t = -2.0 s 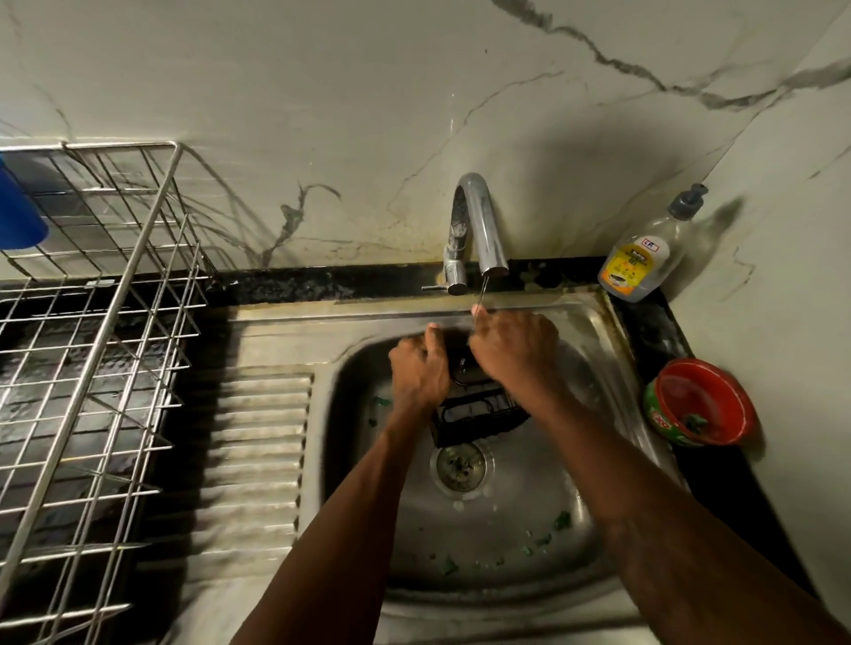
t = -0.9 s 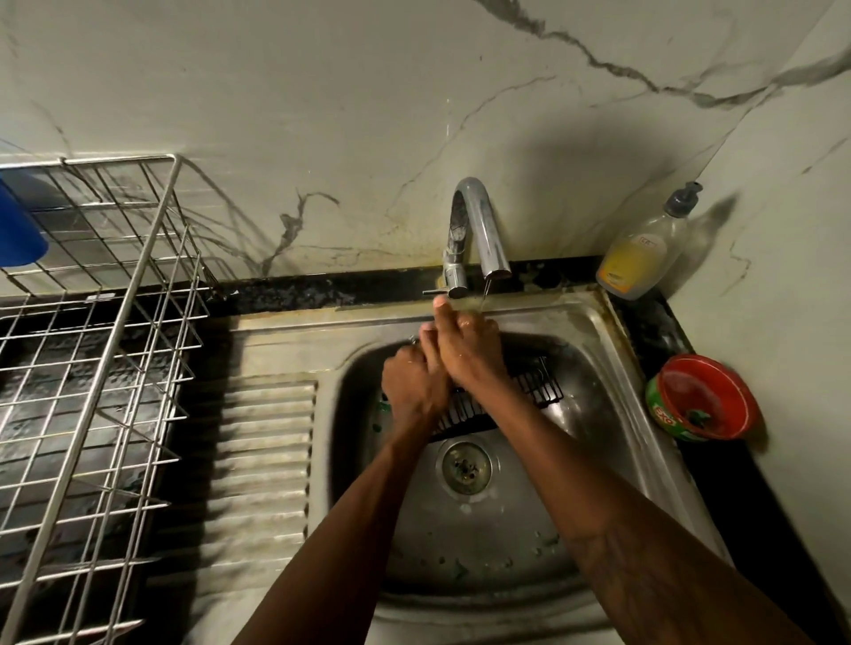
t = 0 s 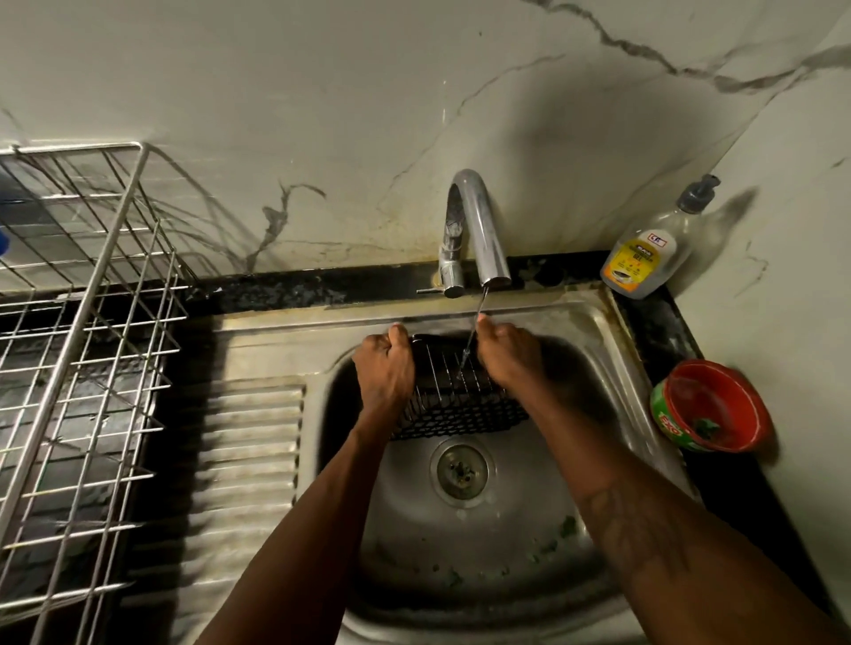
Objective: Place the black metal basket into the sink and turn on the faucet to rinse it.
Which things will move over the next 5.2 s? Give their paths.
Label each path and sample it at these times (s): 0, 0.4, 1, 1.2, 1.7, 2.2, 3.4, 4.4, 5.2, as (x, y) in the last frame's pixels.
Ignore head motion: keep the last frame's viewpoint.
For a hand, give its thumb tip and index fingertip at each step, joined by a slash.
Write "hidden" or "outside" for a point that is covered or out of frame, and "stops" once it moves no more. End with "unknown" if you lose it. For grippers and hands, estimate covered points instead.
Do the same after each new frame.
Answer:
black wire basket: (455, 388) (440, 397) (440, 404) (445, 408) (450, 415) (458, 402) (464, 403) (462, 418) (447, 408)
left hand: (397, 325)/(406, 355) (371, 340)/(392, 360) (373, 348)/(386, 370) (377, 346)/(386, 383) (429, 342)/(439, 386) (430, 317)/(450, 352) (417, 317)/(421, 336) (387, 341)/(392, 362) (375, 343)/(373, 359)
right hand: (476, 315)/(484, 359) (472, 328)/(489, 377) (457, 332)/(479, 377) (472, 338)/(495, 374) (441, 333)/(454, 350) (438, 324)/(461, 357) (443, 331)/(462, 347) (423, 326)/(455, 333) (437, 336)/(469, 354)

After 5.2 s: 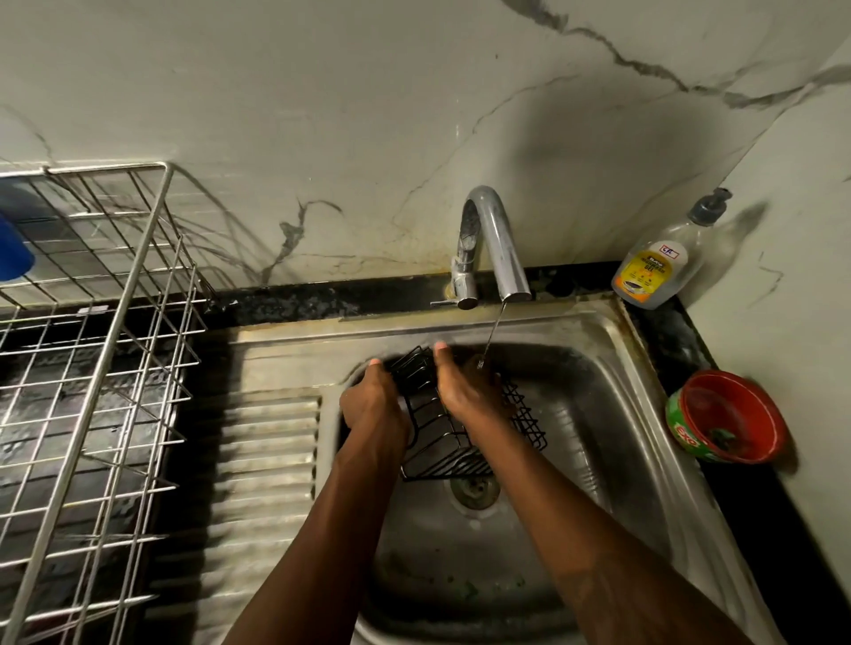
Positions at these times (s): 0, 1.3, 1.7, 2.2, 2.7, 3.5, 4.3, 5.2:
black wire basket: (460, 419) (463, 416) (466, 421) (462, 423) (463, 426) (497, 423) (512, 426) (492, 434)
left hand: (388, 354)/(386, 370) (388, 366)/(389, 366) (392, 370)/(388, 382) (391, 368)/(383, 388) (386, 371)/(373, 398) (469, 345)/(489, 340) (508, 372)/(514, 361) (393, 416)/(396, 423)
right hand: (450, 347)/(480, 364) (441, 338)/(460, 351) (493, 362)/(508, 385) (489, 350)/(503, 378) (495, 362)/(518, 386) (480, 341)/(521, 324) (510, 367)/(534, 338) unknown

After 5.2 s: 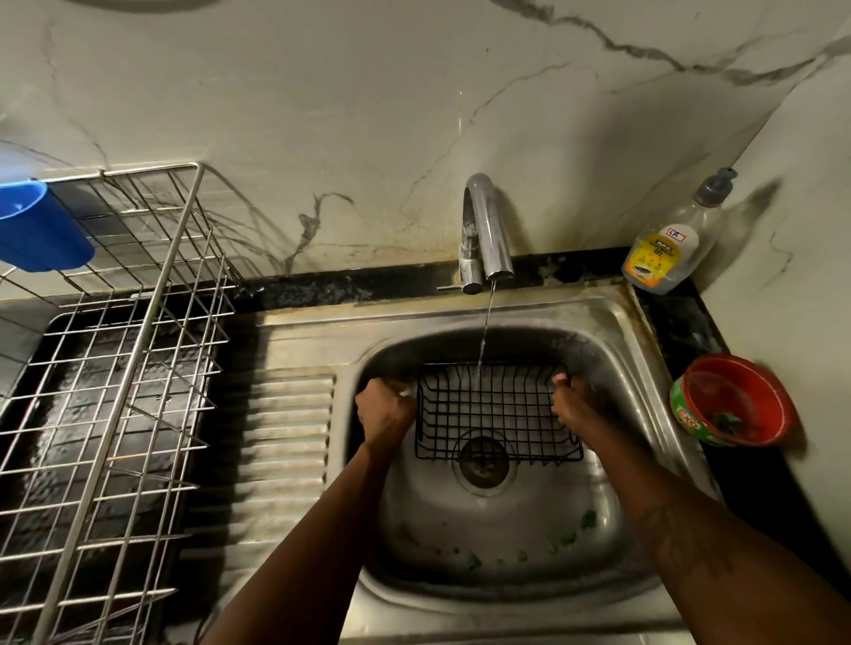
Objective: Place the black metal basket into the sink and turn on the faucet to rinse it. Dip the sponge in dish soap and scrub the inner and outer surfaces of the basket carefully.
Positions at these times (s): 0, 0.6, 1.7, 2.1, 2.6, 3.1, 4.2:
black wire basket: (495, 414) (492, 419) (492, 431) (519, 434) (519, 434) (519, 434) (481, 420)
small green sponge: (726, 422) (726, 422) (726, 422) (726, 422) hidden hidden (486, 386)
chrome faucet handle: (460, 287) (460, 287) (476, 281) stops
left hand: (404, 395)/(406, 401) (415, 408)/(410, 404) (521, 298)/(523, 281) (592, 335)/(599, 329) (691, 394)/(671, 374) (696, 403)/(696, 384) (407, 405)/(416, 410)

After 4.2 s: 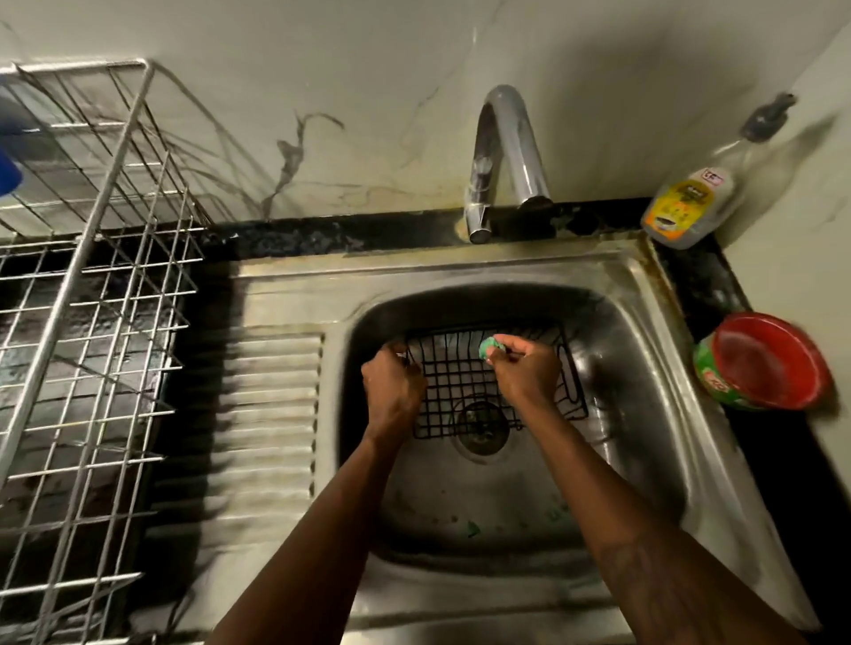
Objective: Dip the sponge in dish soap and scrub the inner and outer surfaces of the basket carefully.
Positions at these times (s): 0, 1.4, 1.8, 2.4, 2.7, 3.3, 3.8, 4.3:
black wire basket: (489, 383) (506, 401) (502, 397) (500, 397) (501, 396) (498, 400) (504, 395) (509, 398)
small green sponge: (489, 348) (460, 350) (543, 324) (524, 327) (515, 329) (496, 331) (427, 346) hidden
left hand: (405, 367)/(414, 373) (421, 376)/(425, 373) (425, 379)/(425, 372) (421, 380)/(419, 372) (421, 382)/(417, 373) (420, 382)/(423, 374) (422, 376)/(418, 372) (431, 385)/(433, 381)
right hand: (490, 350)/(495, 339) (473, 353)/(462, 344) (551, 338)/(550, 316) (516, 330)/(509, 325) (512, 337)/(508, 334) (491, 344)/(487, 339) (428, 366)/(419, 354) (440, 364)/(441, 361)

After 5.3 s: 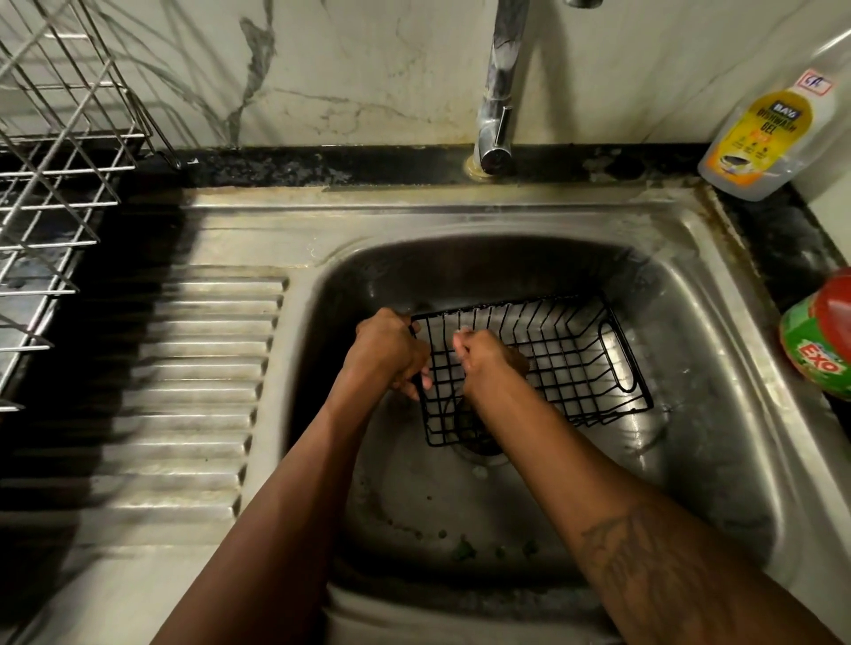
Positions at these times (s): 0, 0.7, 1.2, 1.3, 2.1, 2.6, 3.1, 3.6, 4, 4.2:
small green sponge: hidden (482, 317) (480, 313) (481, 320) (497, 306) (518, 299) (539, 302) (555, 316) (547, 301) (557, 294)
left hand: (420, 360)/(416, 333) (417, 362)/(419, 341) (417, 364)/(421, 340) (419, 363)/(419, 337) (414, 355)/(414, 336) (414, 354)/(414, 342) (419, 355)/(418, 344) (420, 357)/(416, 338) (415, 347)/(410, 346) (428, 350)/(431, 300)
right hand: (457, 334)/(459, 332) (478, 324)/(487, 322) (489, 325)/(493, 322) (489, 334)/(489, 329) (505, 304)/(509, 306) (532, 297)/(541, 301) (554, 301)/(569, 308) (566, 326)/(575, 319) (561, 303)/(575, 303) (577, 298)/(588, 290)

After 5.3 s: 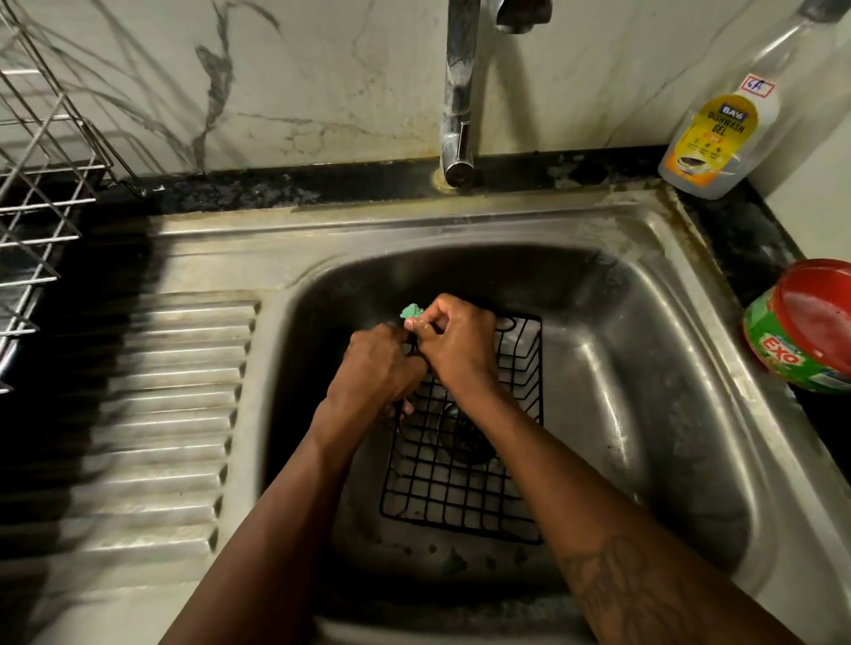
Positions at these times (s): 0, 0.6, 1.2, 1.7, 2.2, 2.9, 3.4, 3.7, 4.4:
black wire basket: (468, 428) (483, 424) (494, 418) (503, 414) (512, 414) (507, 417) (512, 411) (516, 413) (532, 406)
small green sponge: (412, 313) (405, 321) (397, 321) (425, 311) (450, 320) (449, 305) (449, 326) (450, 336) (451, 324)
left hand: (410, 352)/(415, 349) (416, 355)/(407, 359) (400, 345)/(396, 367) (426, 380)/(402, 357) (436, 370)/(405, 359) (429, 368)/(407, 356) (411, 348)/(396, 333) (409, 362)/(409, 356) (410, 368)/(395, 371)
right hand: (407, 324)/(415, 324) (408, 328)/(412, 331) (409, 338)/(403, 318) (439, 318)/(431, 315) (464, 330)/(453, 319) (460, 320)/(459, 304) (414, 354)/(416, 353) (453, 339)/(463, 333) (451, 331)/(455, 320)

